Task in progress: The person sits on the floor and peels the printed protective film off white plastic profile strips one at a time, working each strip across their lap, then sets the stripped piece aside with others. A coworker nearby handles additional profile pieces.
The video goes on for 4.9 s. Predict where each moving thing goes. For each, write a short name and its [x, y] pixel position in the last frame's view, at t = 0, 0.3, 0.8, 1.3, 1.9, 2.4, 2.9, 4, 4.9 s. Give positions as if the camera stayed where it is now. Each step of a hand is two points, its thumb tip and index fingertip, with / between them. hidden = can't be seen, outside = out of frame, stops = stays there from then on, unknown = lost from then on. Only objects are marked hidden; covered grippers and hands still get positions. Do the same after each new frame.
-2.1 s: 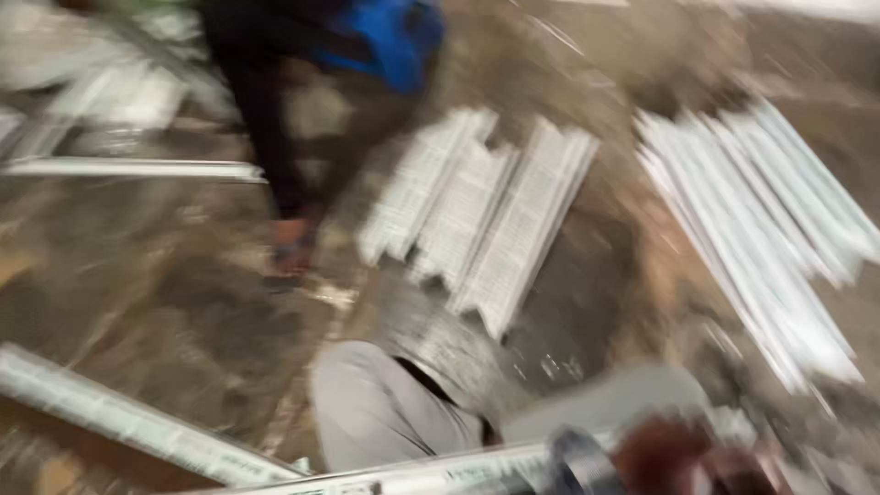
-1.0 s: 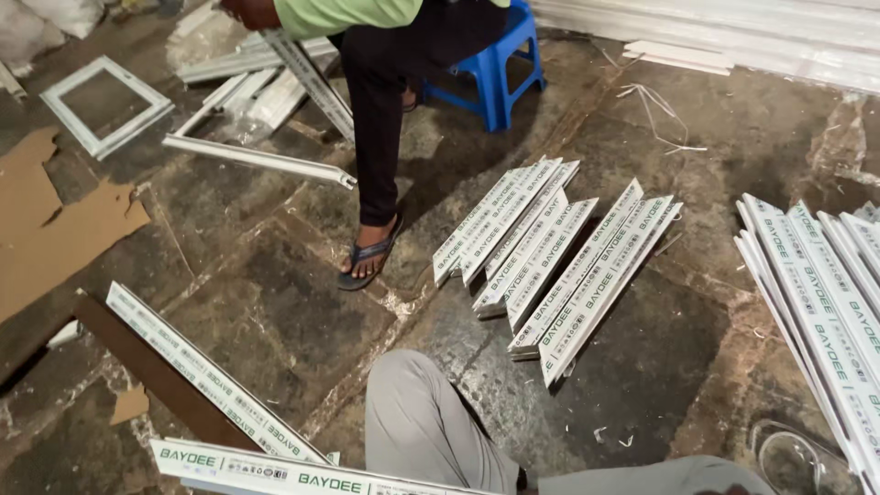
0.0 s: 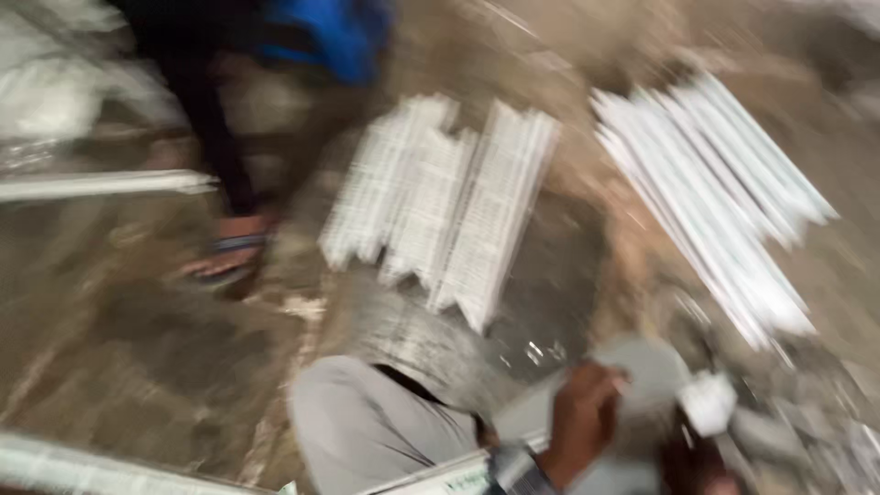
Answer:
white plastic profile strip with printed film: [447, 481] [553, 459] [553, 473] [516, 481] [500, 474] [495, 475] [494, 473] outside [479, 487]
small knife with tape-wrapped handle: hidden [729, 458] [723, 458] [687, 464] [669, 457] [654, 452] [653, 454] hidden hidden
left hand: [616, 390]/[626, 384] [667, 453]/[679, 428] [674, 467]/[680, 442] [638, 477]/[646, 452] [619, 472]/[627, 448] [608, 465]/[618, 438] [577, 478]/[581, 417] outside/[510, 449] outside/[379, 494]

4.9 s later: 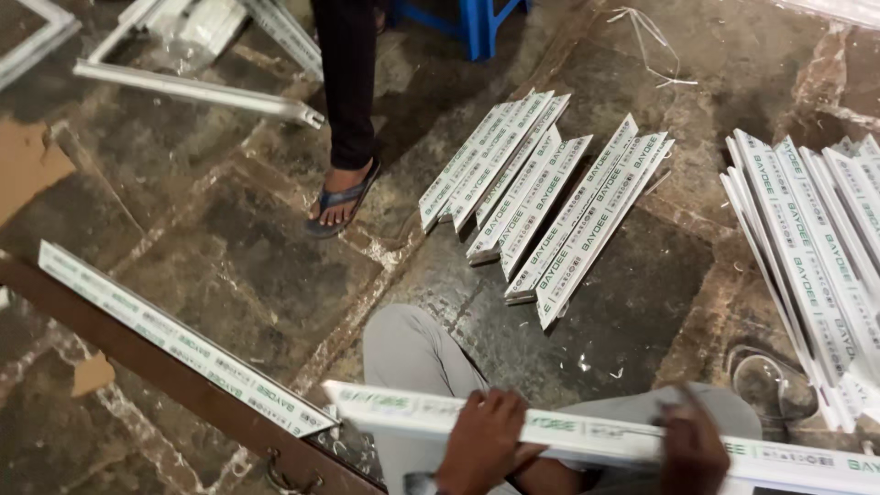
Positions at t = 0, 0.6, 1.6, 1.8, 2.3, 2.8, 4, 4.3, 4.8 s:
white plastic profile strip with printed film: [605, 437] [526, 420] [363, 398] [358, 396] [364, 392] [390, 410] [489, 414] [466, 406] [422, 399]
small knife with tape-wrapped handle: hidden [425, 408] [258, 382] [253, 381] [252, 389] [348, 407] [451, 385] [450, 384] [460, 375]
left hand: [539, 450]/[519, 408] [367, 419]/[318, 372] [293, 390]/[266, 360] [293, 389]/[264, 358] [298, 393]/[266, 359] [314, 409]/[266, 368] [359, 409]/[354, 378] stops
right hand: [678, 413]/[687, 393] [428, 420]/[433, 396] [272, 390]/[258, 370] [265, 387]/[252, 368] [263, 396]/[251, 378] [355, 425]/[349, 394] [453, 395]/[455, 367] [452, 397]/[454, 368] [464, 384]/[468, 357]

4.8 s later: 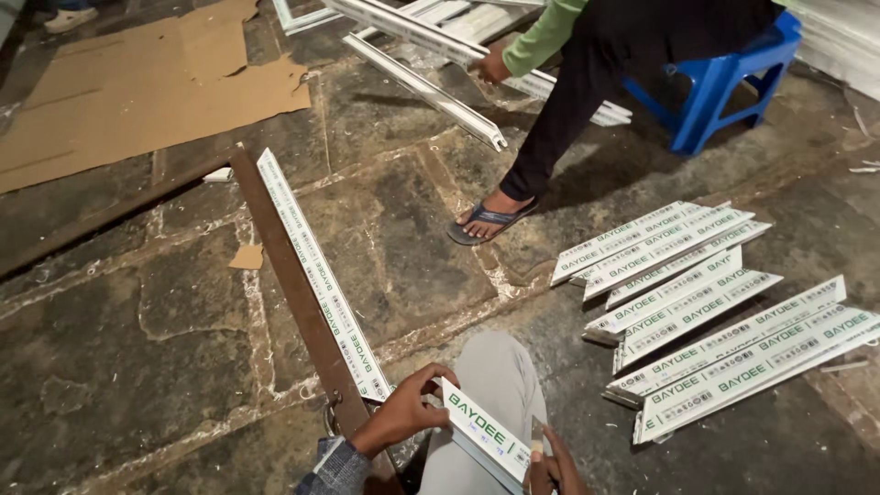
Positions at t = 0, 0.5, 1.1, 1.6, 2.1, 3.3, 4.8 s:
white plastic profile strip with printed film: [498, 443] [498, 441] outside outside outside outside outside
small knife with tape-wrapped handle: [536, 443] [537, 442] [537, 459] [537, 457] [537, 463] [541, 471] [541, 470]
left hand: [452, 417]/[455, 388] [451, 416]/[456, 389] [450, 422]/[455, 392] [444, 427]/[457, 399] [452, 430]/[463, 405] [449, 430]/[465, 412] [458, 436]/[468, 415]
right hand: [537, 455]/[552, 431] [537, 457]/[554, 432] [533, 465]/[546, 440] [535, 469]/[545, 442] [536, 475]/[548, 446] [542, 483]/[551, 452] [540, 481]/[551, 454]

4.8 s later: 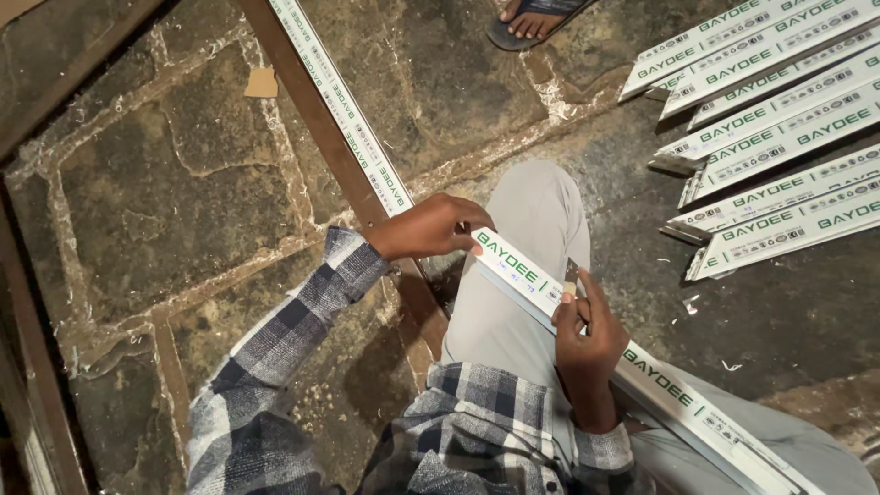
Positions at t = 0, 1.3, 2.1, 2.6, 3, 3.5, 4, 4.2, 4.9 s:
white plastic profile strip with printed film: [649, 377] [653, 375] [718, 436] [667, 426] [570, 313] [511, 295] [519, 303] [526, 306] [530, 313]
small knife with tape-wrapped handle: [569, 285] [576, 286] [630, 331] [794, 468] [695, 355] [563, 205] [516, 191] [498, 185] [439, 167]
left hand: [480, 252]/[492, 231] [447, 180]/[441, 175] [571, 375]/[600, 319] [536, 321]/[544, 287] [568, 262]/[538, 245] [526, 267]/[506, 259] [536, 266]/[543, 253] [542, 263]/[551, 249] [557, 250]/[570, 224]
right hand: [566, 295]/[583, 270] [571, 298]/[588, 273] [631, 339]/[633, 321] [789, 477]/[807, 459] [745, 433]/[770, 400] [560, 219]/[565, 204] [435, 178]/[424, 154] [439, 173]/[427, 148] [453, 183]/[448, 162]

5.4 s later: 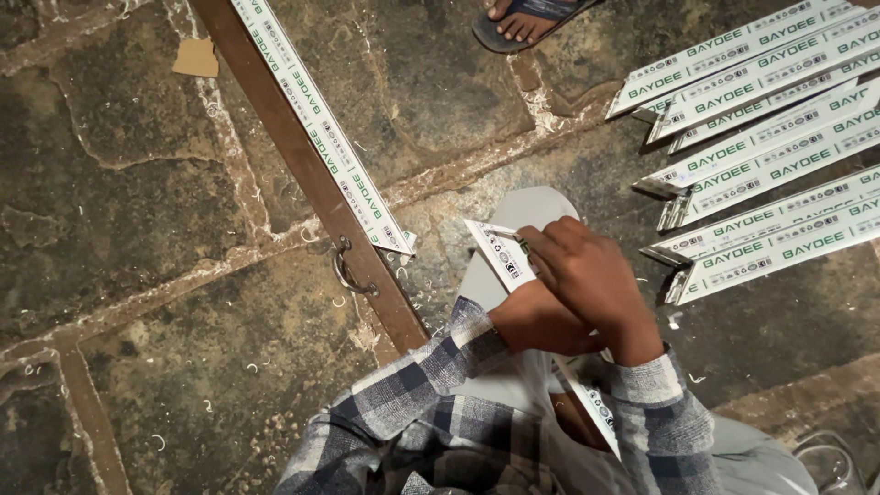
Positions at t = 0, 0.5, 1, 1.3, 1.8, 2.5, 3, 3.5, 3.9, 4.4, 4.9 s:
white plastic profile strip with printed film: [580, 380] [597, 380] [603, 384] [604, 384] [603, 383] [606, 381] [607, 382] [607, 385] [619, 387] [630, 396] [627, 411]
small knife with tape-wrapped handle: [520, 239] [599, 249] [568, 246] [570, 245] [566, 243] [569, 241] [571, 242] [564, 242] [582, 241] [619, 251] [651, 326]
left hand: [601, 335]/[615, 311] [607, 350]/[588, 336] [608, 343]/[596, 328] [609, 344]/[591, 327] [608, 344]/[587, 327] [608, 342]/[587, 325] [610, 340]/[588, 326] [609, 343]/[593, 323] [617, 341]/[613, 315] [544, 281]/[553, 261] [544, 294]/[547, 284]
right hand: [535, 260]/[527, 235] [604, 260]/[599, 237] [584, 252]/[583, 238] [583, 251]/[581, 237] [578, 250]/[575, 238] [581, 247]/[577, 232] [579, 247]/[578, 233] [575, 249]/[571, 233] [591, 246]/[589, 232] [621, 255]/[622, 240] [652, 339]/[659, 313]

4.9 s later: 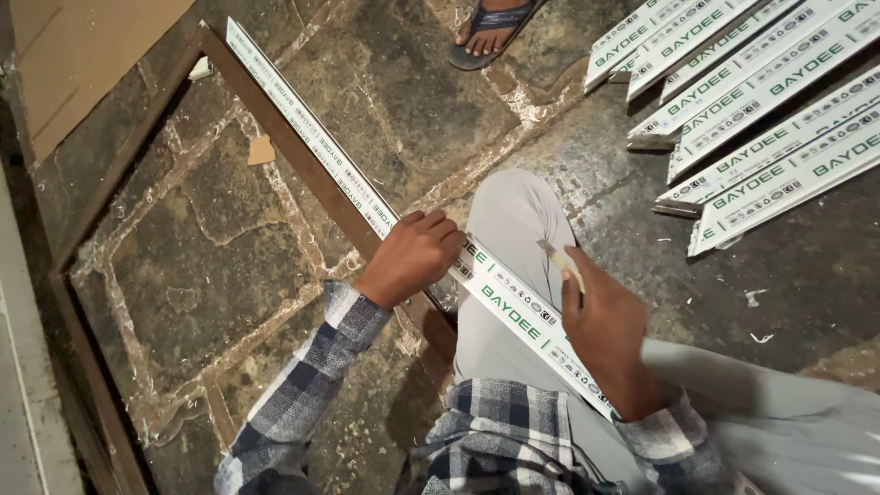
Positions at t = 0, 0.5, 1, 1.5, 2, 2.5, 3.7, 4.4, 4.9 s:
white plastic profile strip with printed film: [561, 352] [564, 360] [555, 357] [552, 346] [537, 339] [488, 300] [480, 283] stops
small knife with tape-wrapped handle: [562, 261] [559, 268] [552, 264] [552, 257] [544, 255] [449, 212] [415, 190] stops
left hand: [453, 252]/[454, 243] [456, 251]/[455, 241] [452, 251]/[448, 240] [420, 234]/[411, 226] [368, 221]/[359, 208] [427, 228]/[413, 211] [427, 223]/[420, 200] [423, 226]/[418, 204] [429, 227]/[421, 209]
right hand: [567, 274]/[568, 247] [564, 281]/[566, 253] [556, 277]/[558, 252] [555, 269]/[554, 246] [548, 266]/[547, 243] [447, 214]/[451, 207] [418, 193]/[418, 191] [405, 196]/[401, 190] [405, 193]/[406, 187]

